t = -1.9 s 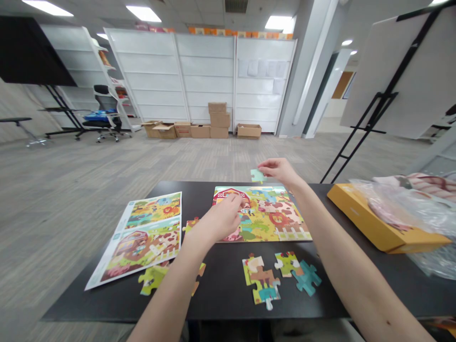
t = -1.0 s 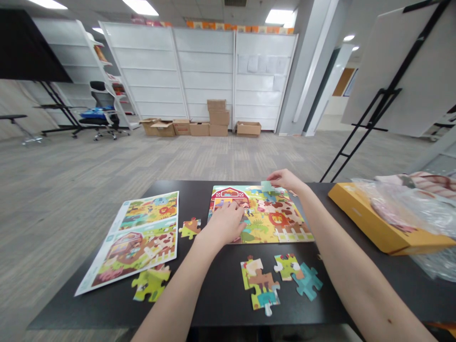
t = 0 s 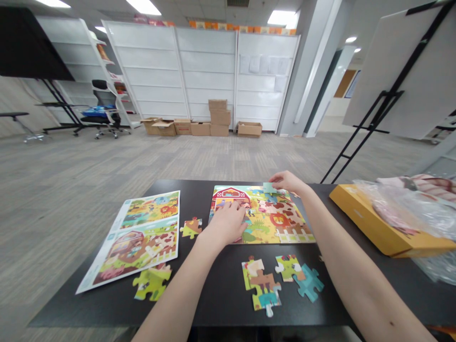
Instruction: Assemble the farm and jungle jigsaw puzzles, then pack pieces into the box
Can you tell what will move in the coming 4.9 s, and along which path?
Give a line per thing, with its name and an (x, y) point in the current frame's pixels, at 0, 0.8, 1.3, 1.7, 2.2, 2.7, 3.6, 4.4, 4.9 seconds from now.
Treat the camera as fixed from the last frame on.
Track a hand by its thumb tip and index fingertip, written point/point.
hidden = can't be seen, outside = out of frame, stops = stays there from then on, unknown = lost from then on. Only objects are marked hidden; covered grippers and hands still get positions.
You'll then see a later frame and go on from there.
light blue sky puzzle piece: (269, 187) (258, 185) (260, 185) (263, 182) (269, 181) (272, 187) (275, 188) stops
right hand: (271, 188)/(269, 184) (262, 184)/(259, 182) (263, 182)/(262, 180) (266, 185)/(260, 177) (270, 180)/(269, 178) (273, 185)/(269, 185) (272, 194)/(270, 188) stops

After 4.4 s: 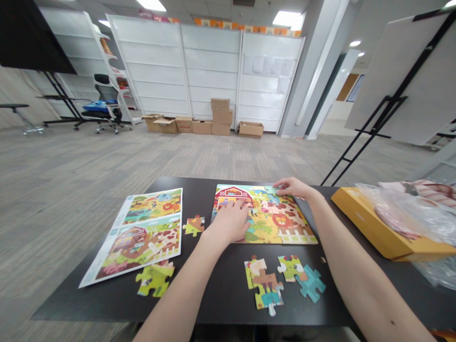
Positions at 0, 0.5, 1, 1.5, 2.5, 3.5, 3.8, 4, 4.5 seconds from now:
puzzle reference picture sheet: (142, 232) (142, 232) (142, 232) (142, 232) (145, 228) (163, 215) stops
yellow-green patterned puzzle piece: hidden hidden hidden hidden hidden (154, 225) (165, 222) (173, 227) (188, 223)
left hand: (249, 222)/(247, 216) (249, 223)/(247, 216) (248, 221)/(247, 215) (192, 229)/(196, 215) (139, 287)/(157, 245) (156, 230)/(156, 216) (171, 223)/(173, 207) (178, 237)/(174, 224) (187, 234)/(196, 210)
right hand: (276, 195)/(273, 188) (275, 194)/(274, 190) (275, 194)/(274, 190) (274, 194)/(275, 190) (269, 174)/(272, 170) (269, 175)/(273, 174) (263, 177)/(265, 175) (260, 180)/(261, 180) (261, 181)/(261, 180)

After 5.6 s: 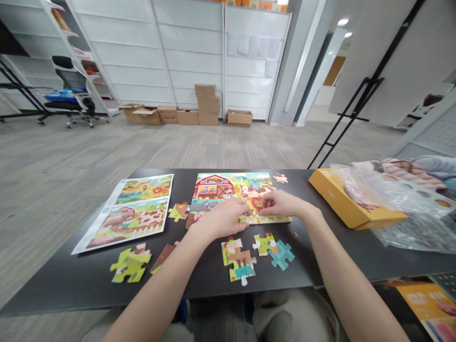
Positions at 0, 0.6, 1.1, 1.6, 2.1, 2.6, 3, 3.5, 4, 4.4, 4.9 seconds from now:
teal blue puzzle piece: (281, 254) (281, 254) (281, 254) (281, 254) (284, 257) (282, 214) (247, 193) (249, 191) (244, 202) (254, 185) (243, 169)
left hand: (246, 223)/(250, 217) (250, 224)/(253, 219) (253, 223)/(251, 223) (251, 220)/(253, 215) (278, 271)/(288, 253) (279, 235)/(284, 209) (238, 182)/(253, 190) (255, 202)/(246, 203) (243, 204)/(242, 204) (229, 196)/(230, 193) (228, 202)/(227, 197)
right hand: (260, 215)/(267, 212) (260, 214)/(268, 212) (260, 215)/(268, 211) (259, 212)/(267, 211) (265, 188)/(268, 192) (266, 181)/(268, 186) (264, 180)/(260, 186) (250, 199)/(244, 185) (248, 203)/(246, 196) (258, 186)/(261, 185) (243, 168)/(246, 166)

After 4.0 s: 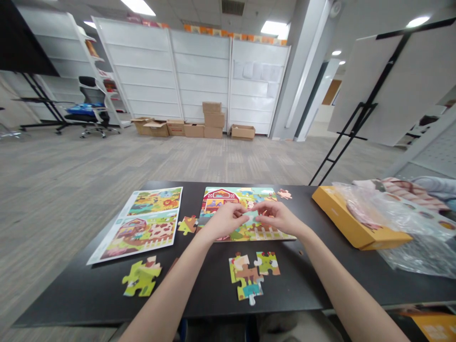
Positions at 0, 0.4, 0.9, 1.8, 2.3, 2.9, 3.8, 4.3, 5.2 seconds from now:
teal blue puzzle piece: (252, 218) (260, 201) (249, 184) (247, 188) (246, 190) (246, 190) (249, 190) stops
left hand: (251, 219)/(249, 219) (237, 211)/(237, 208) (235, 217)/(233, 211) (236, 220)/(234, 211) (236, 221)/(235, 212) (237, 221)/(234, 211) (236, 221)/(234, 211) (237, 221)/(234, 211) (204, 215)/(210, 209)
right hand: (255, 219)/(252, 212) (265, 203)/(267, 201) (249, 184)/(251, 182) (248, 189)/(248, 187) (247, 193)/(244, 191) (246, 192)/(243, 191) (256, 188)/(252, 188) (254, 193)/(250, 194) (260, 186)/(261, 190)

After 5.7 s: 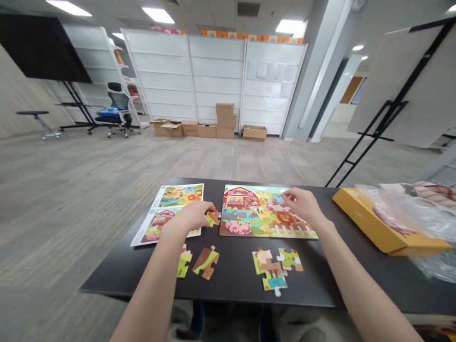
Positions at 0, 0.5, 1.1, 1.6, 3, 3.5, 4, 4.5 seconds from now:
small brown and green puzzle piece: (212, 218) (210, 214) (222, 211) (214, 209) (241, 213) stops
left hand: (206, 223)/(215, 213) (203, 219)/(210, 210) (218, 215)/(226, 204) (208, 213)/(216, 201) (238, 219)/(242, 211) (239, 219)/(242, 218) stops
right hand: (283, 195)/(283, 200) (281, 198)/(282, 202) (277, 201)/(277, 205) (276, 202)/(276, 207) (274, 204)/(277, 211) stops

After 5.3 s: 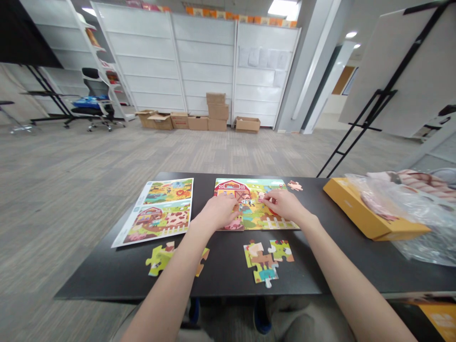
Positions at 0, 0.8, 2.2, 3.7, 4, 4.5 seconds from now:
left hand: (239, 212)/(236, 211) (240, 212)/(237, 204) (240, 237)/(236, 207) (236, 233)/(238, 212) (237, 232)/(239, 212) (233, 225)/(233, 202)

